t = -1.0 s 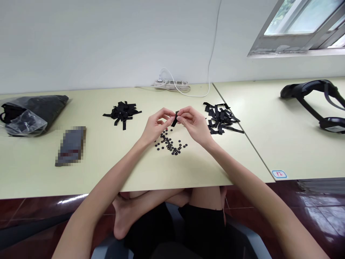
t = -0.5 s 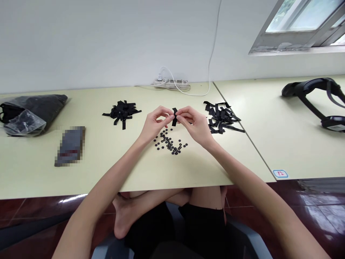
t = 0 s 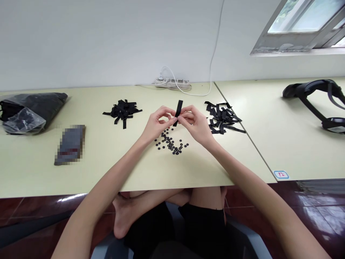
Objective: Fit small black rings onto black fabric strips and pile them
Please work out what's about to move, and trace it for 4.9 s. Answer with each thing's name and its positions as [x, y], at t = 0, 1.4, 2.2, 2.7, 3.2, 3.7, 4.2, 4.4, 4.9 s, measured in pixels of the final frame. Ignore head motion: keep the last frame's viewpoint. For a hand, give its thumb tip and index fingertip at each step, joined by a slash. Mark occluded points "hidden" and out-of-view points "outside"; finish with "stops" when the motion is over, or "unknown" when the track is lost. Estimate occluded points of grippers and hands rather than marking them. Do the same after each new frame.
left hand: [180, 119]/[175, 118] [181, 120]/[177, 118] [179, 121]/[179, 115] [179, 118]/[176, 117] [177, 116]/[173, 116] [178, 116]/[173, 118] [178, 115]/[173, 117] [179, 116]/[174, 118] [175, 114]/[171, 116]
right hand: [177, 117]/[182, 115] [178, 113]/[181, 119] [179, 116]/[180, 116] [181, 115]/[181, 115] [177, 117]/[178, 123] [178, 115]/[179, 123] stops

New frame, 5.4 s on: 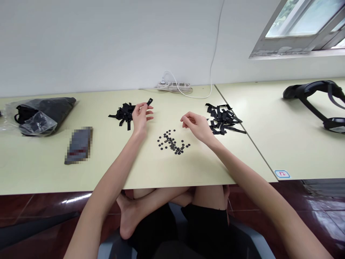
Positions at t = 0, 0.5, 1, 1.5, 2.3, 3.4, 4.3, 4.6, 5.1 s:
black fabric strip: [148, 103] [127, 108] hidden hidden hidden hidden hidden hidden hidden
black fabric strip: hidden [197, 120] [195, 120] [181, 117] [178, 119] [163, 111] [167, 112] [171, 115] [176, 125]
small black ring: hidden hidden hidden hidden hidden [174, 142] [178, 130] [179, 126] [181, 122]
left hand: [148, 102]/[146, 104] [126, 110]/[124, 107] [141, 104]/[142, 103] [169, 115]/[169, 112] [177, 119]/[175, 118] [166, 108]/[163, 114] [170, 112]/[166, 113] [172, 116]/[170, 114] [179, 123]/[178, 119]
right hand: [184, 118]/[183, 123] [203, 115]/[198, 115] [201, 120]/[195, 120] [186, 119]/[187, 120] [181, 121]/[184, 123] [175, 144]/[176, 144] [177, 129]/[177, 131] [179, 125]/[179, 127] [179, 123]/[180, 123]

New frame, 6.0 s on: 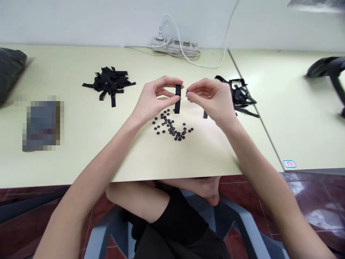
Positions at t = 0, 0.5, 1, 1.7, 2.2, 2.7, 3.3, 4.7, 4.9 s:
black fabric strip: [178, 99] [183, 96] [180, 90] [179, 99] [178, 90] [179, 94] [182, 97] [183, 99] [184, 96]
small black ring: [187, 94] [188, 91] [186, 93] [186, 92] [187, 93] [181, 98] hidden hidden hidden
left hand: [184, 99]/[184, 85] [184, 103]/[189, 76] [186, 101]/[181, 70] [182, 88]/[180, 88] [181, 92]/[171, 76] [185, 92]/[176, 91] [186, 93]/[177, 93] [188, 93]/[182, 96] [189, 95]/[183, 94]
right hand: [185, 95]/[189, 94] [186, 92]/[189, 92] [185, 93]/[188, 92] [185, 92]/[187, 93] [185, 93]/[187, 94] [181, 99]/[183, 99] [182, 96]/[185, 96] stops

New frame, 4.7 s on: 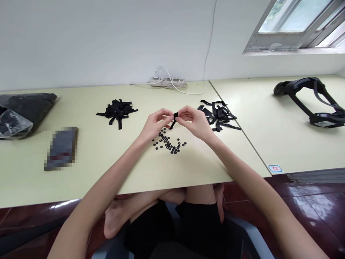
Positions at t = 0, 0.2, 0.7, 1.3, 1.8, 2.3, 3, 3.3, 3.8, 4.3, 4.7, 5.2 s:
left hand: [177, 116]/[174, 118] [178, 117]/[174, 117] [176, 114]/[174, 117] [177, 115]/[174, 118] [175, 114]/[173, 116] [174, 113]/[172, 117] [176, 115]/[174, 112] [174, 116]/[176, 115] [172, 116]/[174, 116] [169, 117]/[171, 118] [171, 118]/[174, 119] [173, 119]/[175, 120]
right hand: [173, 118]/[177, 117] [173, 119]/[176, 117] [171, 121]/[175, 119] [173, 117]/[177, 117] [174, 116]/[175, 116] [173, 116]/[174, 116] [179, 114]/[176, 116] [181, 115]/[178, 119] [180, 116]/[177, 118] [181, 142]/[180, 144] stops

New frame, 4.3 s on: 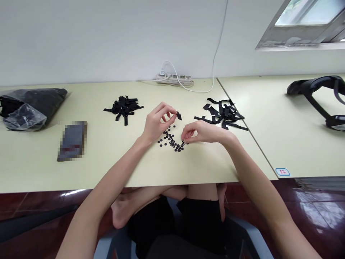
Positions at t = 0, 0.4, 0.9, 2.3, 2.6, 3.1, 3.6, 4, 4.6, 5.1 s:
black fabric strip: [179, 116] [181, 118] [182, 119] [183, 123] [182, 122] [187, 115] [188, 112] [188, 112] [183, 113] [174, 112]
small black ring: [183, 142] [182, 143] [181, 140] hidden hidden hidden hidden hidden hidden [178, 117]
left hand: [174, 115]/[176, 116] [177, 117]/[179, 118] [178, 118]/[180, 118] [179, 120]/[182, 119] [180, 119]/[182, 118] [181, 119]/[190, 112] [176, 116]/[184, 113] [176, 116]/[184, 113] [177, 114]/[181, 108] [180, 112]/[176, 114]
right hand: [185, 141]/[184, 142] [183, 141]/[184, 144] [184, 140]/[182, 142] [181, 115]/[188, 125] [181, 114]/[187, 125] [186, 108]/[191, 119] [188, 106]/[191, 115] [188, 106]/[193, 116] [184, 108]/[187, 118] [177, 119]/[181, 124]

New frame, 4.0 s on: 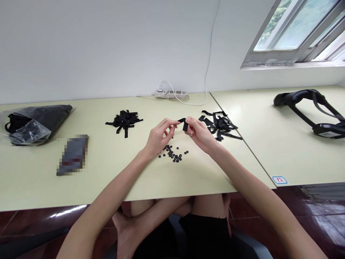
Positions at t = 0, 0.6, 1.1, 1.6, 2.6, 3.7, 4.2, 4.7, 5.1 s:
black fabric strip: [184, 124] [179, 125] [172, 124] [172, 122] [175, 125] stops
left hand: [174, 128]/[181, 125] [174, 126]/[178, 121] [177, 124]/[173, 126] [176, 123]/[173, 127] [178, 128]/[176, 126] [175, 122]/[171, 125] [176, 124]/[172, 124] [175, 122]/[171, 124] [178, 126]/[176, 123]
right hand: [184, 118]/[189, 127] [180, 121]/[183, 130] [175, 131]/[178, 135] [174, 131]/[174, 133] [176, 130]/[178, 132] [179, 124]/[179, 123] [182, 123]/[182, 122] [179, 123]/[179, 128] [180, 122]/[181, 128]

